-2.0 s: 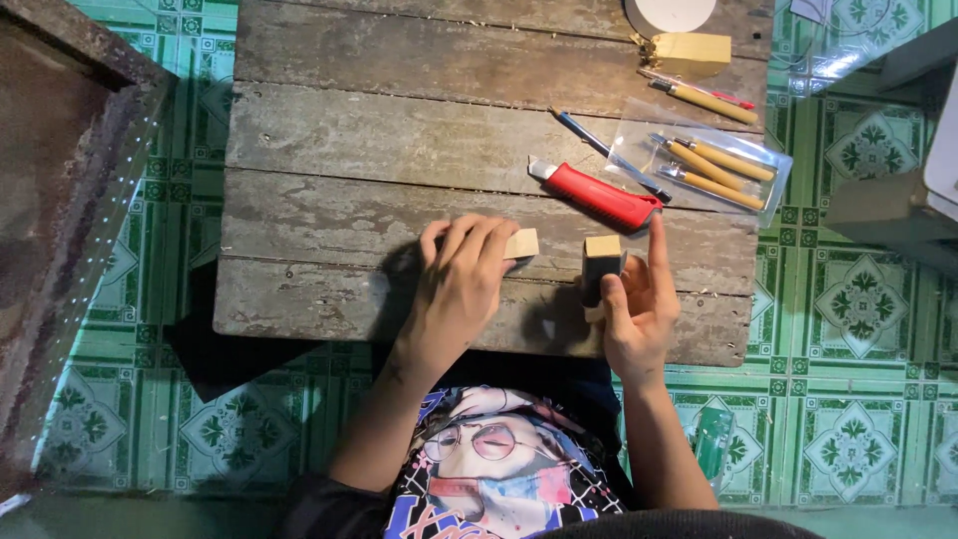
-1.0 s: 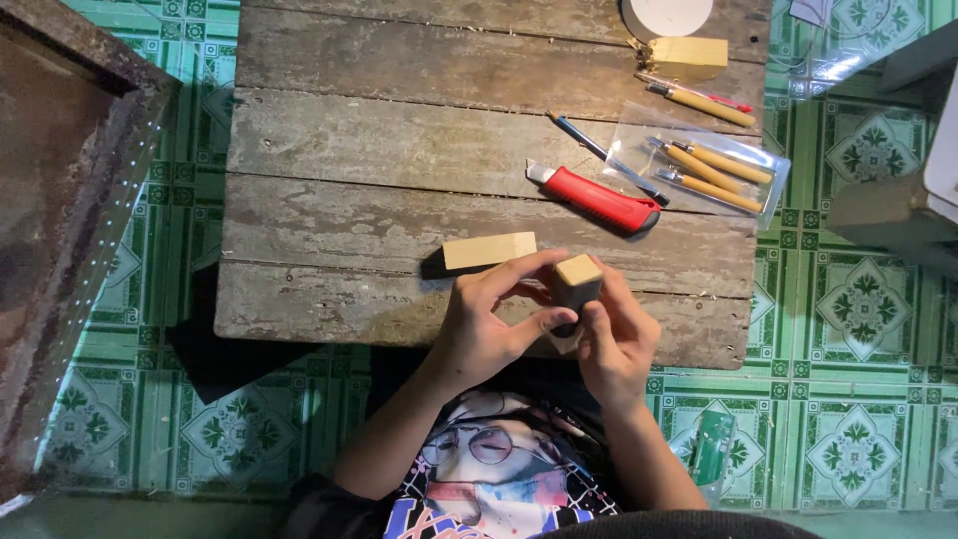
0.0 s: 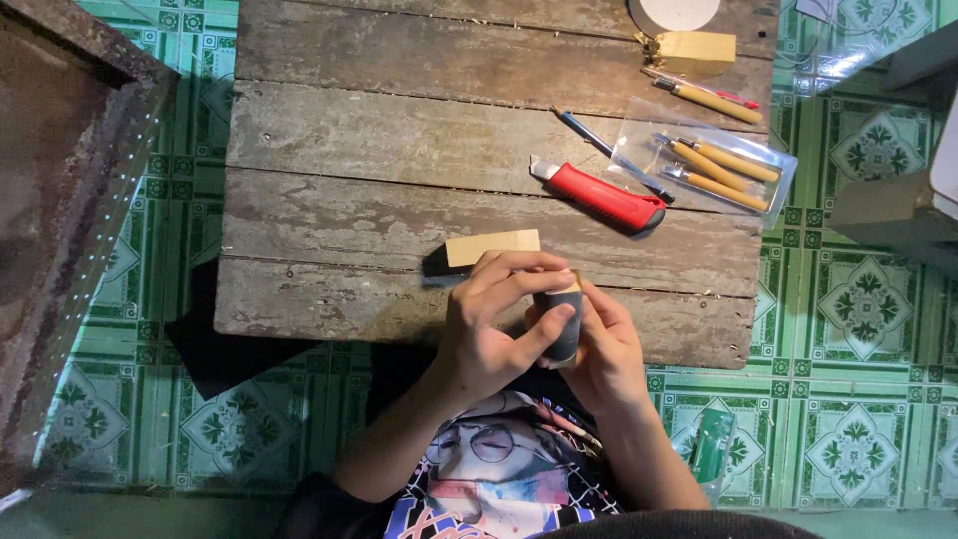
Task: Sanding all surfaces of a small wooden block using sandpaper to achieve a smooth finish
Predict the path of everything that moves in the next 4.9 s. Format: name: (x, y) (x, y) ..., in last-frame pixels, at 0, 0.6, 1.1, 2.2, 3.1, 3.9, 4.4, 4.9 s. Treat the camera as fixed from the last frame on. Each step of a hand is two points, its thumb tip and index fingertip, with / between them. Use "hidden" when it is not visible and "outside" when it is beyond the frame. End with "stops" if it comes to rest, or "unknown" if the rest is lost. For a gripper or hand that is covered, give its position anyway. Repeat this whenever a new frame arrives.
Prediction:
square wooden sanding block: (560, 317) (557, 313) (537, 277) (534, 299) (541, 275) (546, 284) (546, 283) (542, 296)
black sandpaper with yellow backing: (560, 325) (559, 323) (553, 291) (579, 290) (563, 303) (555, 291) (548, 291) (543, 309)
left hand: (574, 307)/(572, 278) (556, 301)/(560, 253) (555, 294)/(548, 254) (560, 327)/(560, 251) (527, 308)/(551, 241) (547, 303)/(545, 223) (545, 292)/(559, 240) (544, 305)/(553, 238)
right hand: (580, 300)/(555, 290) (579, 302)/(553, 276) (582, 302)/(597, 275) (623, 273)/(608, 277) (595, 316)/(590, 293) (542, 322)/(556, 302) (555, 308)/(582, 261) (563, 307)/(564, 274)

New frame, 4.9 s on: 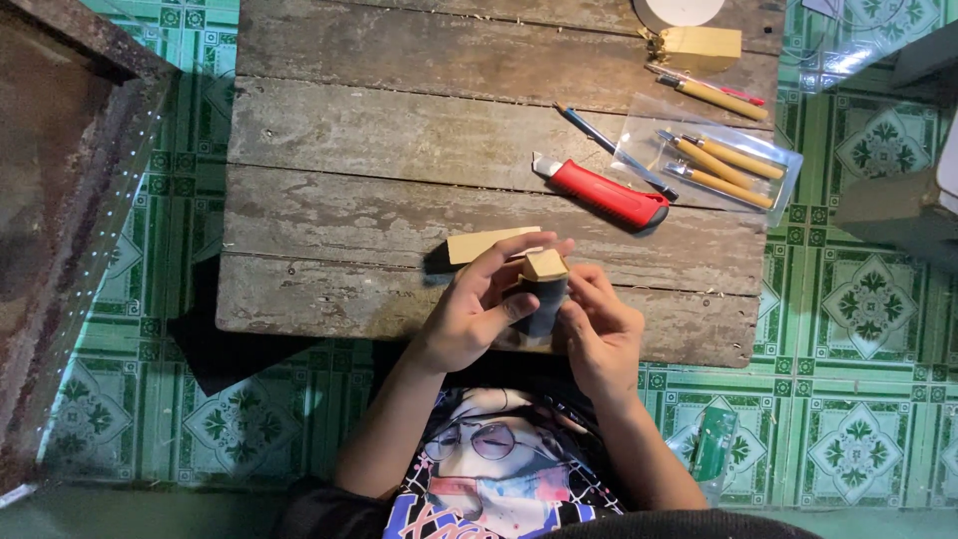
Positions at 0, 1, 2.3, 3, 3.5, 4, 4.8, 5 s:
square wooden sanding block: (542, 292) (562, 305) (569, 288) (562, 304) (574, 289) (582, 266) (566, 254) (563, 261)
black sandpaper with yellow backing: (542, 305) (557, 308) (567, 300) (562, 318) (567, 295) (561, 254) (547, 243) (546, 252)
left hand: (543, 301)/(552, 233) (546, 301)/(531, 251) (576, 316)/(558, 257) (579, 325)/(562, 293) (552, 305)/(539, 246) (515, 272)/(513, 233) (514, 266)/(512, 219) (509, 266)/(511, 225)
right hand: (563, 304)/(563, 270) (566, 327)/(562, 261) (577, 316)/(572, 260) (563, 337)/(584, 269) (578, 312)/(582, 284) (567, 272)/(578, 235) (551, 262)/(555, 223) (547, 273)/(553, 233)

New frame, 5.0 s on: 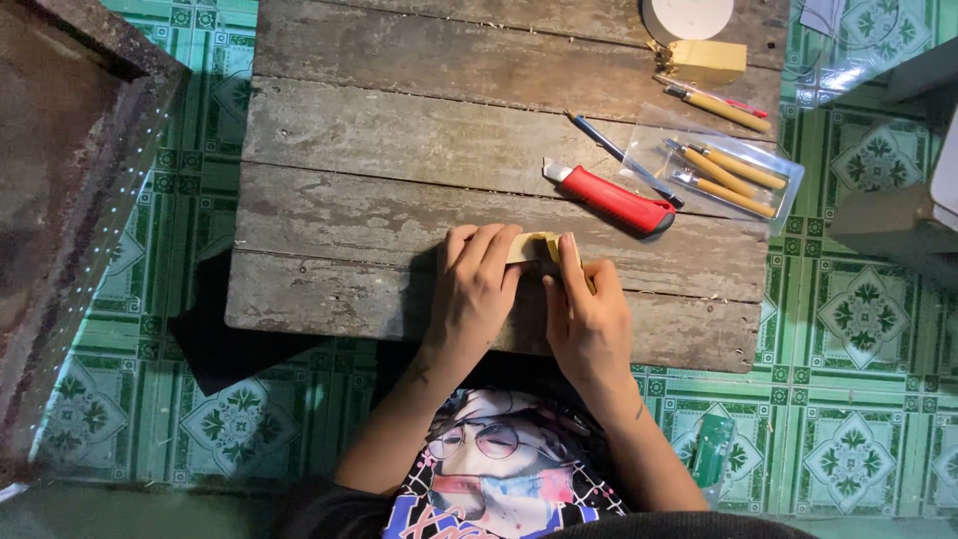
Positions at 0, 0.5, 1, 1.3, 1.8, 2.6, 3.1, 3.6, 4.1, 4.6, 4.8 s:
square wooden sanding block: (570, 265) (568, 271) (569, 268) (565, 274) (560, 252) (557, 249) (558, 236) (553, 253) (560, 268) (552, 241) (556, 250)
black sandpaper with yellow backing: (554, 256) (551, 260) (551, 259) (547, 263) (544, 242) (540, 241) (540, 224) (536, 243) (541, 260) (531, 233) (537, 244)
left hand: (515, 270)/(520, 229) (512, 270)/(517, 231) (513, 271)/(516, 233) (509, 266)/(518, 234) (511, 270)/(514, 233) (507, 271)/(514, 237) (511, 266)/(513, 236) (503, 259)/(513, 238) stops
right hand: (554, 277)/(562, 237) (549, 283)/(560, 243) (549, 281)/(559, 241) (544, 286)/(554, 246) (541, 262)/(555, 220) (540, 261)/(551, 222) (539, 245)/(551, 205) (538, 264)/(545, 224) (540, 283)/(550, 243) (535, 252)/(544, 211) (539, 265)/(547, 226)

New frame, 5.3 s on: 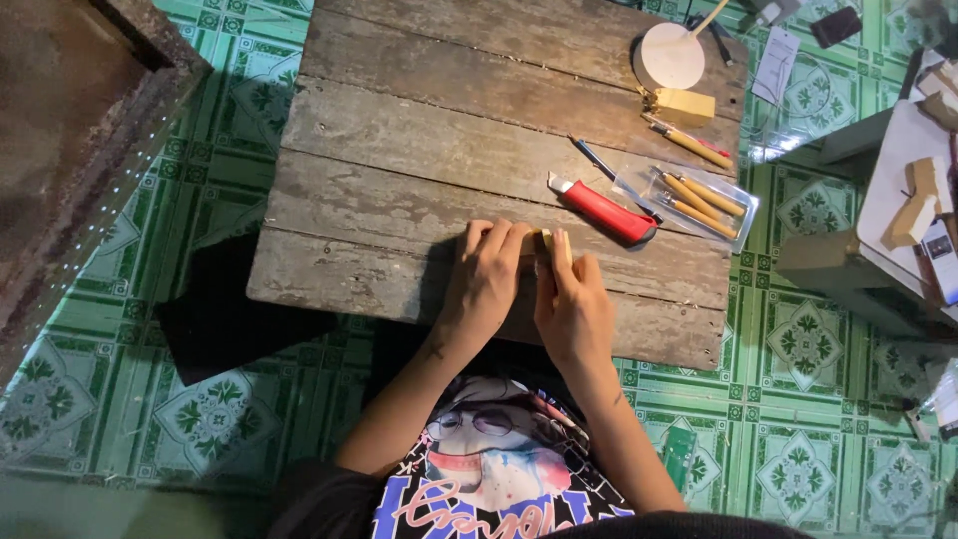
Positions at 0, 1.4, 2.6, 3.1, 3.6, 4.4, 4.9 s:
square wooden sanding block: (561, 256) (558, 229) (564, 226) (561, 256) (561, 254) (553, 248) (553, 225)
black sandpaper with yellow backing: (546, 249) (542, 218) (548, 216) (546, 247) (546, 245) (538, 241) (538, 216)
right hand: (544, 271)/(556, 233) (541, 238)/(554, 202) (545, 237)/(560, 201) (542, 273)/(553, 233) (543, 266)/(554, 232) (540, 260)/(554, 221) (539, 237)/(552, 197)

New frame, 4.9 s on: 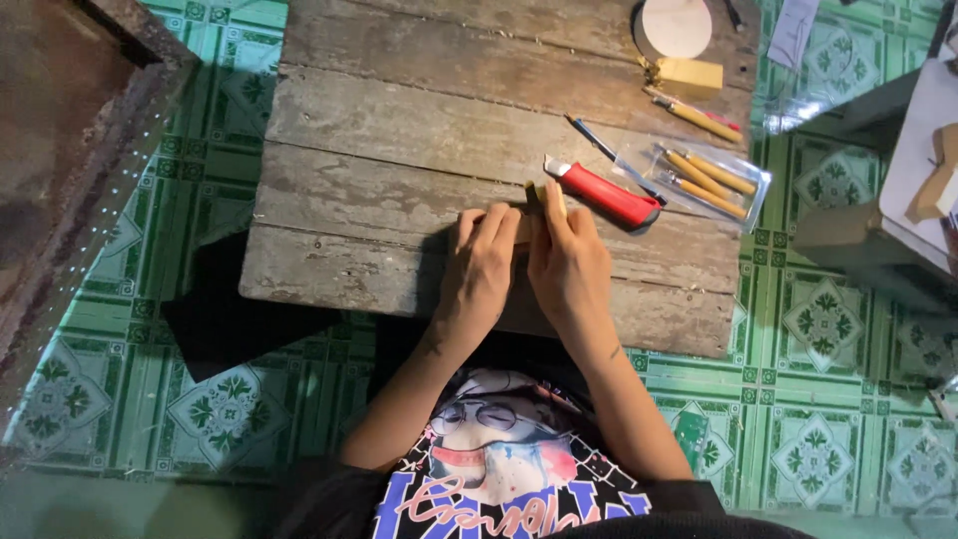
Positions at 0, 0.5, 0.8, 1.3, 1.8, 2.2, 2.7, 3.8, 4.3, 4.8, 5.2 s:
pale wooden block with bevelled end: (522, 229) (526, 229) (523, 229) (521, 230) (520, 229) (518, 231) (509, 223) (483, 255) (426, 173) (409, 171) (422, 122)
square wooden sanding block: (551, 211) (561, 240) (552, 211) (562, 242) (558, 217) (571, 294) (623, 262) stops
black sandpaper with yellow backing: (534, 202) (545, 234) (536, 204) (546, 235) (543, 211) (557, 286) (608, 253) (601, 259) stops
left hand: (506, 233)/(521, 223) (513, 236)/(525, 222) (506, 231)/(521, 223) (519, 239)/(519, 224) (522, 243)/(519, 222) (522, 253)/(520, 222) (527, 243)/(516, 205) (507, 272)/(487, 230) (446, 189)/(420, 147) (418, 194)/(398, 141) (409, 152)/(420, 108)
right hand: (537, 224)/(548, 182) (543, 253)/(555, 213) (536, 225)/(547, 185) (545, 255)/(556, 216) (545, 225)/(555, 189) (561, 302)/(564, 267) (613, 275)/(633, 238) (605, 274)/(625, 233) (605, 278)/(626, 235) (602, 279)/(624, 235) (612, 281)/(632, 237)

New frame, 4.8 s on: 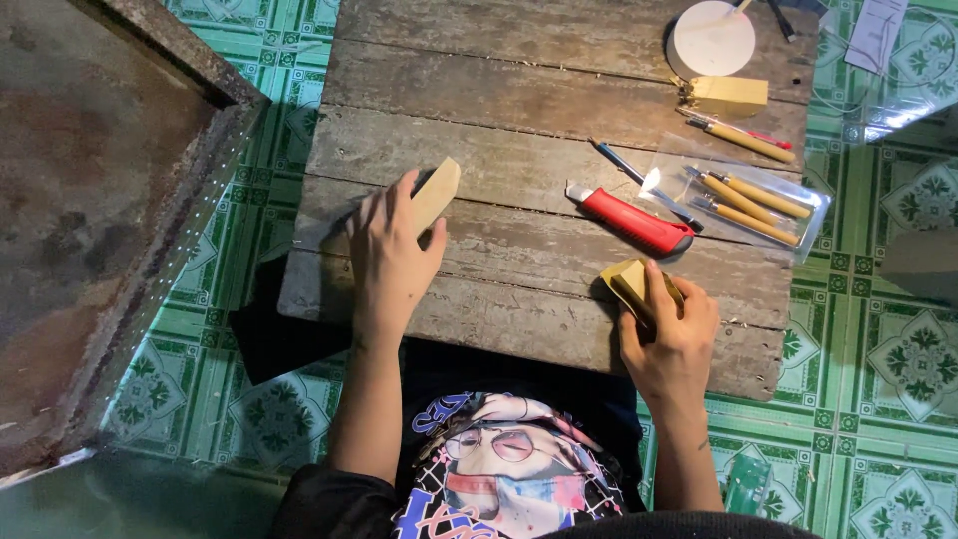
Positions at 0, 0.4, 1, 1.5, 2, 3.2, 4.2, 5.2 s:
pale wooden block with bevelled end: (428, 201) (435, 156) (451, 75) (508, 153) (535, 228) (567, 273) (569, 273) (538, 260)
left hand: (438, 222)/(417, 174) (425, 184)/(431, 145) (436, 109)/(449, 57) (490, 187)/(490, 136) (533, 275)/(511, 176) (585, 298)/(564, 230) (571, 310)/(560, 213) (515, 294)/(530, 231)
right hand: (629, 308)/(650, 264) (638, 312)/(657, 267) (638, 311)/(655, 272) (638, 313)/(653, 276) (632, 314)/(647, 274) (596, 311)/(612, 255) (605, 331)/(616, 258) (608, 309)/(632, 254)

